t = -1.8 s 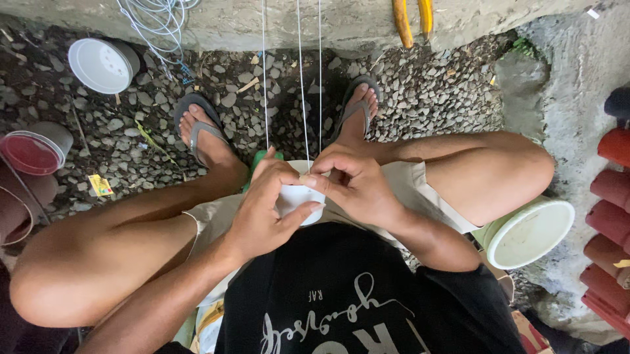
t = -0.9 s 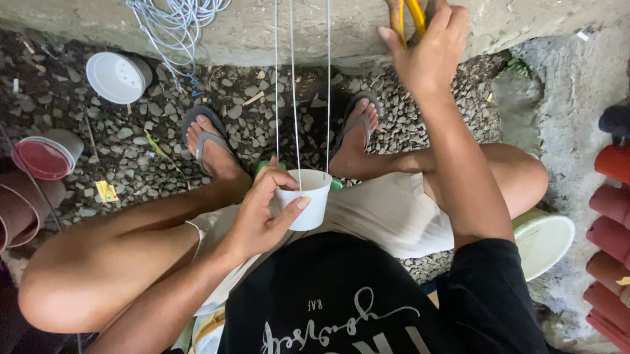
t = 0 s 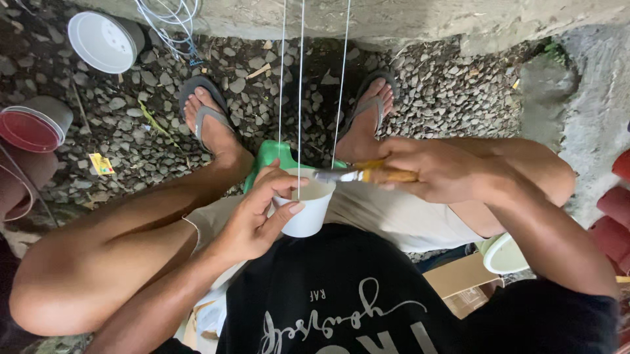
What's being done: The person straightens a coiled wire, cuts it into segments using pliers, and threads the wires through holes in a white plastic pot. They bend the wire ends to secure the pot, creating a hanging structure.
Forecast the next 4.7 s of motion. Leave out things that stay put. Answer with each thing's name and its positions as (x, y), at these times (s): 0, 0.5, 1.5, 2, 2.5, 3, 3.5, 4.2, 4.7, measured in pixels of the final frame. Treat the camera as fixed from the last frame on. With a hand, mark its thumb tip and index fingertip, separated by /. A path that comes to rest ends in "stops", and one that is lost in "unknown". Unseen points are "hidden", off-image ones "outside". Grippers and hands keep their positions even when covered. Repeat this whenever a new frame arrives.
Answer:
yellow-handled pliers: (362, 174) (347, 180) (352, 185) stops
left hand: (301, 208)/(305, 185) (301, 207)/(307, 184) (306, 208)/(312, 196) (307, 198)/(304, 196) (306, 193)/(308, 188) (306, 190)/(311, 184) stops
right hand: (388, 190)/(373, 182) (372, 194)/(351, 187) (380, 202)/(368, 192) (375, 201)/(369, 192) (376, 200)/(362, 190) (379, 203)/(359, 193) (378, 203)/(354, 193) (371, 203)/(362, 190) (366, 203)/(357, 188)

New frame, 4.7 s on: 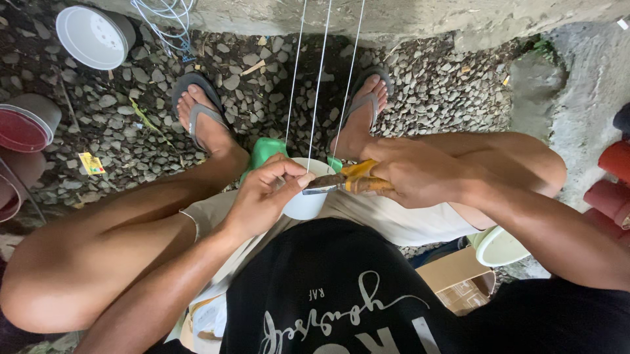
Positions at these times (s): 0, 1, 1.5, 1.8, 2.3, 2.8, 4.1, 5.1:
white plastic pot with hanger wires: (307, 191) (308, 191) (303, 170) (299, 177) (317, 180) (319, 180) (306, 193) (304, 196)
yellow-handled pliers: (348, 181) (352, 135) (355, 107) (351, 113) (408, 136) (444, 168) (415, 139) (414, 143)
left hand: (306, 183)/(311, 179) (303, 188)/(306, 176) (286, 149)/(297, 130) (311, 177)/(312, 145) (328, 207)/(305, 122) (340, 235)/(332, 135) (323, 253)/(306, 141) (314, 253)/(315, 151)
right hand: (364, 198)/(355, 184) (336, 163)/(332, 148) (331, 140)/(328, 133) (328, 146)/(326, 138) (360, 166)/(363, 155) (390, 191)/(397, 171) (480, 161)/(481, 134) (474, 165)/(512, 164)

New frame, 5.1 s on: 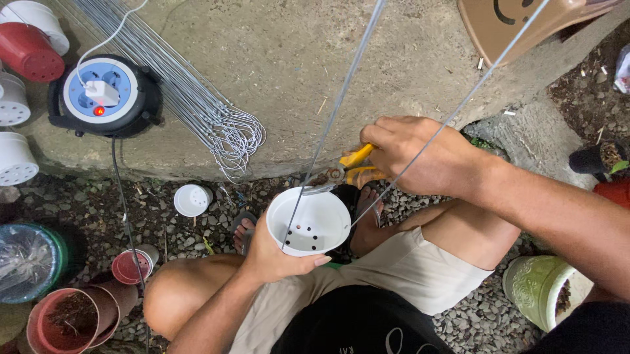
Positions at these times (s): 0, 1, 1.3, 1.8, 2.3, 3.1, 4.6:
white plastic pot with hanger wires: (308, 221) (307, 224) (309, 224) (310, 226) (316, 230) (294, 201) (273, 173)
yellow-handled pliers: (348, 169) (354, 175) (352, 168) (348, 174) (356, 179) (348, 161) (330, 189)
left hand: (322, 259)/(310, 196) (317, 267)/(305, 194) (320, 268)/(309, 195) (324, 268)/(309, 199) (326, 273)/(314, 203) (300, 237)/(289, 174) (304, 216)/(259, 145)
right hand: (381, 172)/(396, 165) (369, 191)/(360, 178) (375, 179)/(373, 160) (381, 174)/(375, 151) (387, 184)/(370, 160) (344, 181)/(330, 172) (295, 205)/(317, 163)

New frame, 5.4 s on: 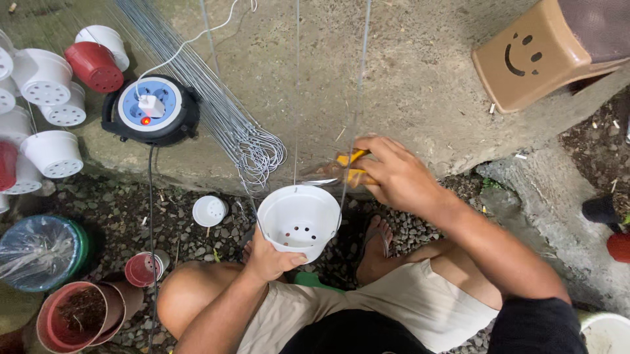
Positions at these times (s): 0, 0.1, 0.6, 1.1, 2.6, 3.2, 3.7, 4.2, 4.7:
white plastic pot with hanger wires: (299, 221) (299, 222) (302, 223) (302, 227) (316, 229) (318, 230) (315, 227) (316, 227) (320, 229)
yellow-handled pliers: (343, 169) (339, 168) (339, 175) (346, 175) (350, 178) (353, 179) (354, 174) (353, 177) (358, 177)
left hand: (304, 258)/(295, 205) (304, 259)/(296, 205) (305, 261)/(294, 197) (306, 260)/(300, 206) (314, 266)/(314, 202) (316, 264)/(316, 206) (315, 265)/(308, 202) (317, 267)/(311, 198) (320, 267)/(314, 203)
right hand: (358, 181)/(356, 164) (354, 181)/(353, 164) (354, 187)/(362, 174) (364, 187)/(357, 172) (378, 181)/(384, 169) (383, 182)/(392, 172) (377, 179)/(378, 164) (381, 179)/(391, 169) (375, 188)/(386, 175)

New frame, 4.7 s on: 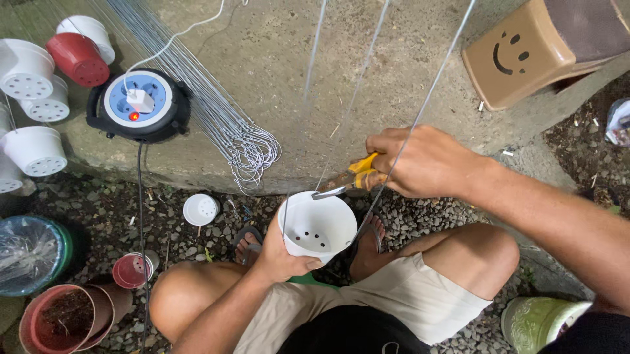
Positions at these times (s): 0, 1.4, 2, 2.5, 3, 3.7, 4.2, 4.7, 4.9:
white plastic pot with hanger wires: (317, 227) (315, 234) (309, 234) (319, 236) (304, 206) (293, 194) (291, 186) (282, 200) (283, 198)
yellow-handled pliers: (355, 175) (354, 179) (333, 159) (335, 162) (336, 143) (325, 145) (344, 152) (345, 184) (344, 192)
left hand: (319, 264)/(311, 201) (312, 277)/(309, 204) (298, 268)/(313, 207) (318, 274)/(318, 213) (307, 241)/(296, 175) (310, 234)/(282, 167) (305, 224)/(259, 162) (306, 233)/(266, 171) (306, 230)/(266, 162)
right hand: (372, 186)/(382, 172) (360, 193)/(360, 183) (323, 197)/(320, 192) (326, 196)/(328, 191) (329, 169)/(316, 173) (330, 158)/(306, 168) (328, 170)/(313, 166) (314, 213)/(316, 188) (312, 217)/(316, 193)

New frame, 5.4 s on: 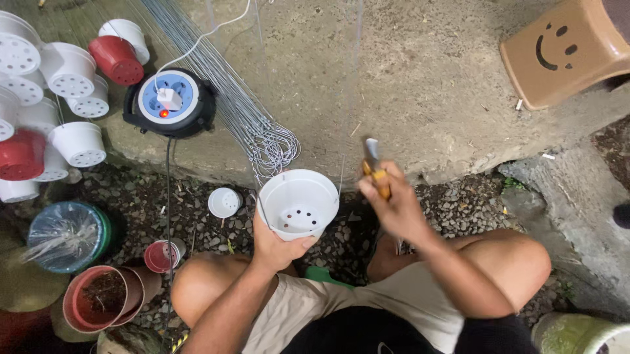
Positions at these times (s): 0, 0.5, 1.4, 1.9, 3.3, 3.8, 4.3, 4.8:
white plastic pot with hanger wires: (298, 204) (308, 214) (310, 216) (310, 216) (314, 218) (318, 224) (322, 212) (298, 173)
yellow-handled pliers: (375, 170) (348, 160) (338, 167) (336, 166) (340, 162) (345, 168) (345, 155) (366, 120)
left hand: (313, 238)/(286, 181) (322, 249)/(296, 190) (327, 251)/(295, 193) (327, 251)/(296, 194) (322, 261)/(304, 192) (325, 266)/(305, 199) (333, 250)/(309, 188) (310, 193)/(280, 158)
right hand: (360, 187)/(362, 188) (376, 172)/(364, 157) (354, 175)/(362, 158) (349, 171)/(347, 143) (364, 164)/(369, 146) (363, 165)/(365, 141) (365, 155)/(351, 128) (353, 129)/(369, 119)

